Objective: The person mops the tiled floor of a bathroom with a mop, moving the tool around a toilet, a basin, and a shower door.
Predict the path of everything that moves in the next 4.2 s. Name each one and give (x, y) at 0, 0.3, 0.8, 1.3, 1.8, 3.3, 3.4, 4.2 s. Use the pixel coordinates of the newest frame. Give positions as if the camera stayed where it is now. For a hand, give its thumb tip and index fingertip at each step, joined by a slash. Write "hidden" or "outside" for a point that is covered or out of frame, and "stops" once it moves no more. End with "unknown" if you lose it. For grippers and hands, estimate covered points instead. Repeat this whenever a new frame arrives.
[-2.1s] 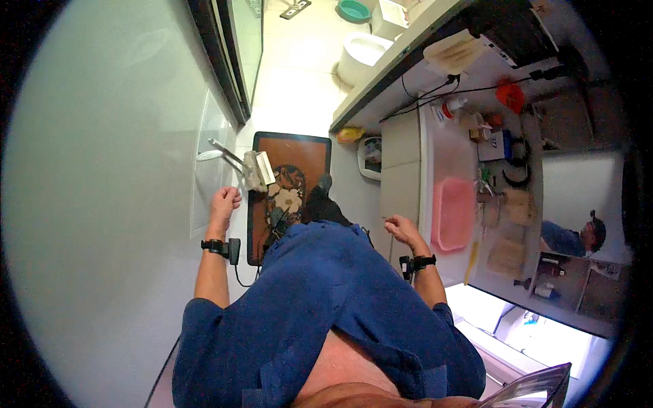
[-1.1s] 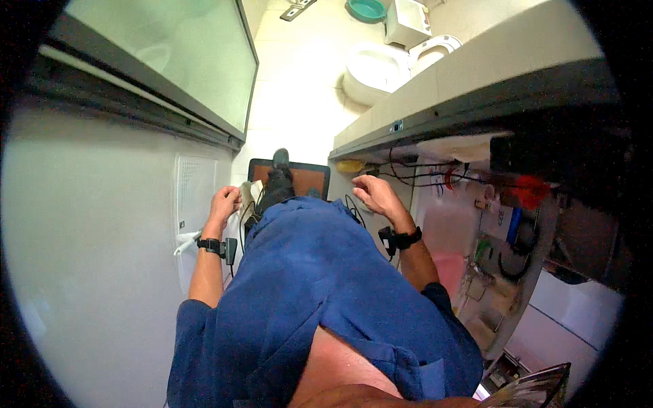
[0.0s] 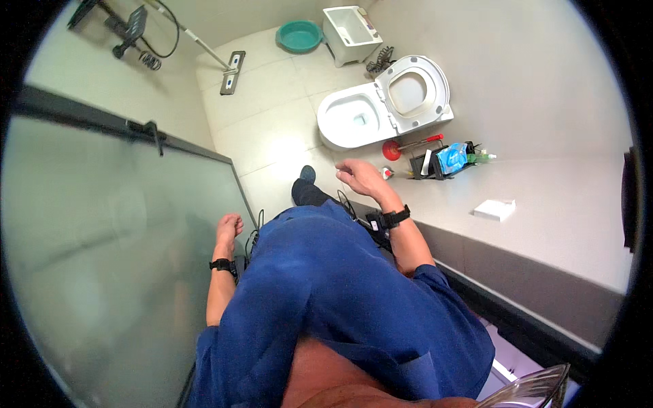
teal plastic basin: (299, 37) (299, 37) (299, 37) (299, 37) (299, 37) (297, 32) (298, 30) (342, 15)
left hand: (236, 213)/(239, 214) (221, 180)/(225, 181) (223, 108)/(224, 112) (210, 82)/(210, 85) (212, 61)/(214, 63) (265, 70)/(264, 67) (266, 70)/(266, 67) (252, 74)/(249, 77)
right hand: (340, 173)/(342, 167) (346, 126)/(348, 124) (373, 171)/(375, 179) (366, 144)/(365, 148) (355, 76)/(357, 80) (301, 48)/(300, 52) (299, 47)/(299, 51) (331, 38)/(331, 41)

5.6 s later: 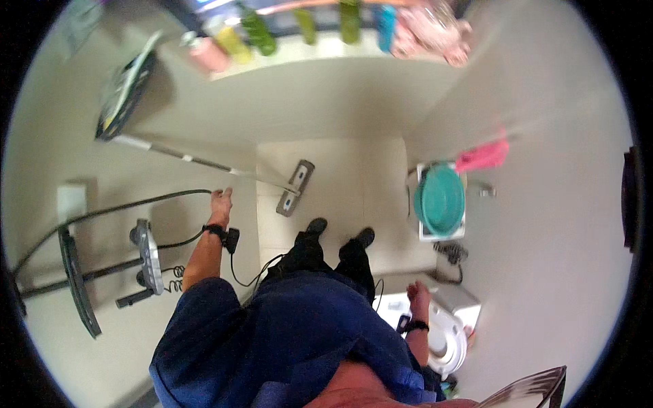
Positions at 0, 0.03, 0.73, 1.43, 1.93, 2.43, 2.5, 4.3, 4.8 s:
long-handled flat mop: (219, 167) (219, 167) (246, 160) (232, 167) (317, 201) (330, 259) (331, 260) (345, 197) (418, 190)
left hand: (234, 187)/(227, 190) (230, 182)/(223, 185) (192, 126)/(191, 132) (186, 148)/(183, 151) (314, 204)/(313, 198) (331, 256)/(333, 248) (328, 248)/(327, 241) (340, 179)/(340, 180) (427, 189)/(427, 192)
right hand: (418, 280)/(414, 280) (419, 281)/(415, 281) (420, 292)/(418, 295) (409, 297)/(410, 296) (396, 283)/(400, 270) (352, 329)/(362, 324) (351, 332)/(363, 326) (403, 222)/(407, 204) (482, 255)/(488, 234)

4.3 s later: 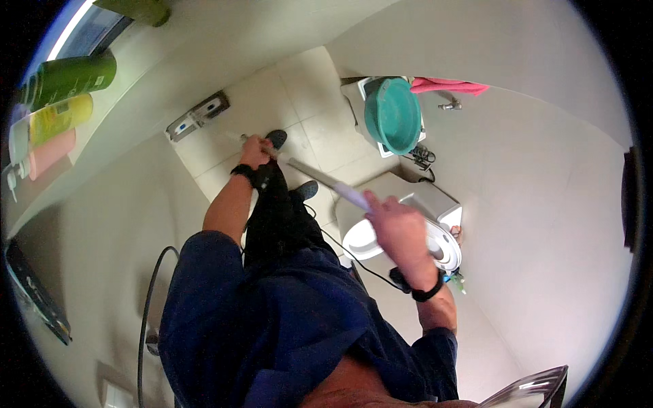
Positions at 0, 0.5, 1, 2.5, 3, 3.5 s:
long-handled flat mop: (283, 158) (364, 126) (251, 169) (346, 235) (352, 218) (321, 211)
left hand: (265, 139)/(267, 140) (372, 111)/(373, 113) (245, 145)/(247, 144) (348, 223)/(348, 223) (350, 204)/(348, 197) (327, 193)/(327, 196)
right hand: (374, 217)/(372, 194) (466, 228)/(471, 205) (334, 225)/(330, 201) (376, 327)/(384, 317) (362, 307)/(371, 297) (390, 301)/(391, 286)

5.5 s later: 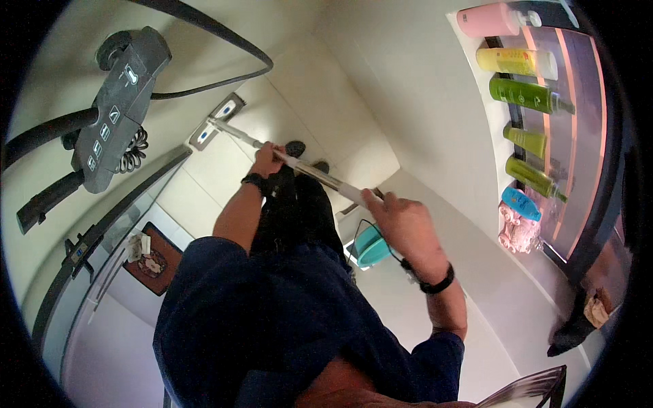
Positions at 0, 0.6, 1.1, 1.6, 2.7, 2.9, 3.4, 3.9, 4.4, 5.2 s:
long-handled flat mop: (287, 159) (380, 87) (295, 146) (387, 85) (382, 79) (372, 90) (280, 137) (261, 155) (271, 134) (269, 94)
dark-framed frosted glass door: (92, 260) (92, 260) (92, 260) (92, 260) (92, 260) (92, 260) (92, 260) (69, 312) (89, 304) (139, 312)
left hand: (273, 138)/(276, 140) (367, 76)/(373, 77) (274, 139)/(273, 142) (360, 74)/(367, 75) (357, 71)/(361, 75) (346, 81)/(350, 85) (268, 125)/(275, 129) (90, 234)/(82, 232) (82, 265)/(74, 262) (145, 376)/(156, 384)
right hand: (388, 209)/(377, 189) (492, 157)/(489, 134) (396, 174)/(387, 157) (491, 147)/(489, 121) (491, 134)/(492, 113) (480, 143)/(478, 119) (390, 186)/(385, 162) (395, 153)/(387, 132) (420, 126)/(419, 111) (416, 42)/(403, 30)

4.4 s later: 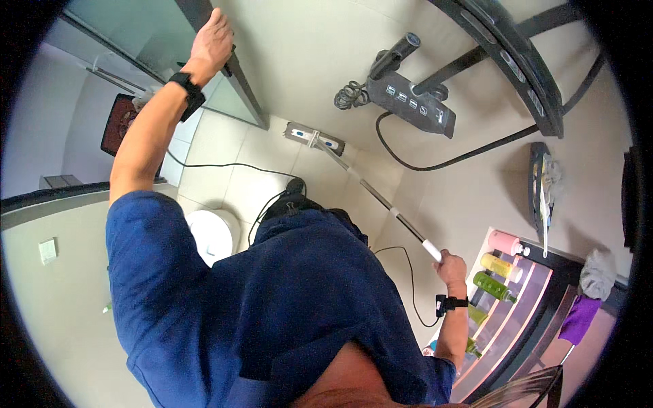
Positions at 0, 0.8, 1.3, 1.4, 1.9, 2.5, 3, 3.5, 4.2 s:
long-handled flat mop: (369, 189) (382, 172) (347, 155) (328, 145) (287, 126) (342, 156) (278, 135) (286, 132) (295, 141)
dark-framed frosted glass door: (158, 46) (140, 120) (130, 134) (143, 126) (152, 130) (152, 131) (152, 131) (151, 140) (159, 139)
left hand: (225, 40)/(224, 28) (77, 142)/(61, 163) (62, 166)/(56, 188) (66, 157)/(60, 177) (72, 156)/(67, 168) (75, 154)/(72, 166) (70, 156)/(67, 166) (63, 170)/(61, 178) (67, 165)/(56, 177)
right hand: (438, 260)/(443, 254) (465, 227)/(465, 217) (426, 203)/(423, 189) (408, 195)/(404, 181) (354, 158)/(353, 148) (430, 202)/(427, 190) (342, 164)/(339, 153) (366, 156)/(368, 151) (369, 172)/(369, 164)

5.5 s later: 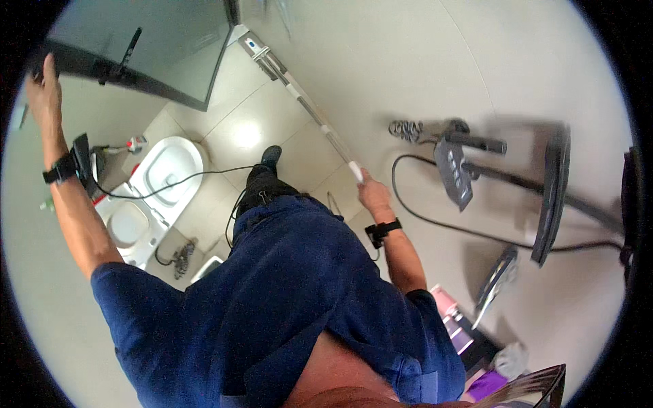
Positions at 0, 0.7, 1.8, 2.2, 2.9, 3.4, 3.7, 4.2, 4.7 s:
long-handled flat mop: (310, 108) (369, 223) (378, 228) (378, 225) (370, 218) (357, 193) (332, 165) (351, 190) (353, 207)
dark-framed frosted glass door: (153, 43) (183, 1) (285, 36) (286, 39) (269, 55) stops
right hand: (361, 185)/(364, 169) (394, 313)/(400, 304) (406, 311)/(411, 300) (408, 309)/(413, 299) (404, 306)/(411, 297) (402, 273)/(408, 257) (377, 234)/(380, 213) (390, 282)/(398, 262) (380, 297)/(387, 279)

